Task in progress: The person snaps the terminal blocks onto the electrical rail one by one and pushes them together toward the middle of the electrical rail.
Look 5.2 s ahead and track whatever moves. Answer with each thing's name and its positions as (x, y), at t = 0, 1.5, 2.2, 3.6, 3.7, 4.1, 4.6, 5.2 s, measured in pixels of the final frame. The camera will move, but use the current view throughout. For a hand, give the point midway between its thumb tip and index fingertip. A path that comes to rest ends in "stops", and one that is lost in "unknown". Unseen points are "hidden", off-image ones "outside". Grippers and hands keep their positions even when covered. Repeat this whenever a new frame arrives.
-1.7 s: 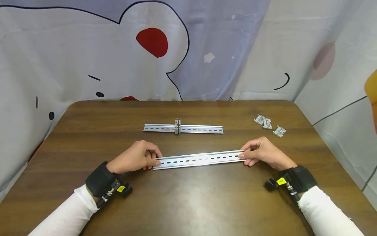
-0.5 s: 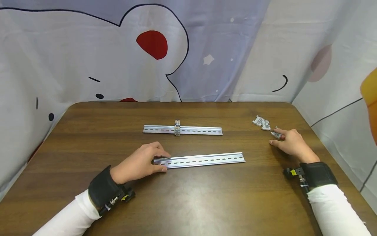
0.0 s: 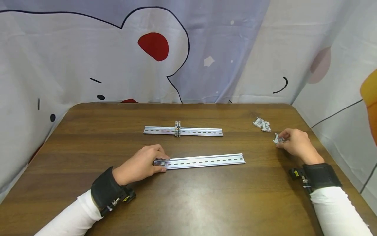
gray terminal block: (279, 139) (273, 150) (249, 157) (243, 156) (242, 156) (236, 157) (216, 159) (200, 160)
right hand: (273, 140) (268, 146) (245, 152) (239, 150) (240, 152) (235, 153) (215, 154) (198, 156)

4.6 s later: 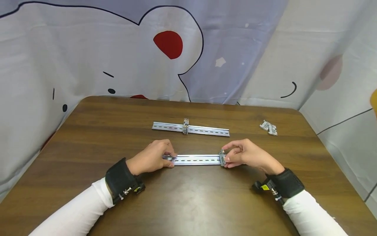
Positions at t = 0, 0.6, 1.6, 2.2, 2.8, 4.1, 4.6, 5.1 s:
gray terminal block: (223, 158) (207, 158) (198, 158) stops
gray terminal block: (273, 130) (273, 130) (273, 130) (273, 130) hidden (270, 128) (266, 129) (263, 138)
right hand: (222, 153) (206, 154) (198, 156) (219, 145) (254, 133) (266, 128) (263, 131) (258, 135)

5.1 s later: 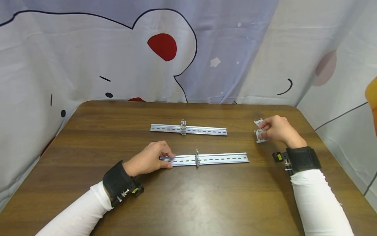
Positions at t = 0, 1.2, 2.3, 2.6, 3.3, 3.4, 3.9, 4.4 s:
gray terminal block: (260, 136) (250, 157) (246, 158) (247, 158) (245, 156) (245, 155) (237, 155) (218, 157)
right hand: (255, 133) (247, 153) (245, 149) (240, 152) (242, 152) (242, 152) (234, 152) (216, 153)

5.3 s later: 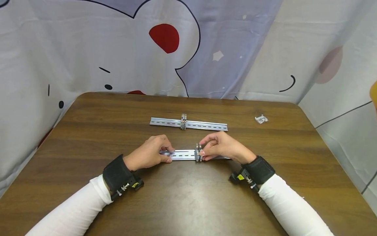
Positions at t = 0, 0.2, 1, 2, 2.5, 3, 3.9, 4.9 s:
gray terminal block: (262, 119) (262, 119) (262, 119) (262, 119) (262, 119) (259, 122) (257, 128) (259, 143)
right hand: (198, 150) (198, 149) (196, 149) (227, 132) (246, 124) (253, 127) (252, 128) (255, 141)

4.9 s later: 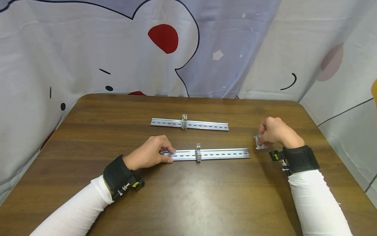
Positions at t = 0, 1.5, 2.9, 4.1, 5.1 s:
gray terminal block: (260, 142) (249, 154) (248, 151) (230, 152) (211, 153)
right hand: (256, 140) (245, 146) (246, 148) (229, 148) (209, 149)

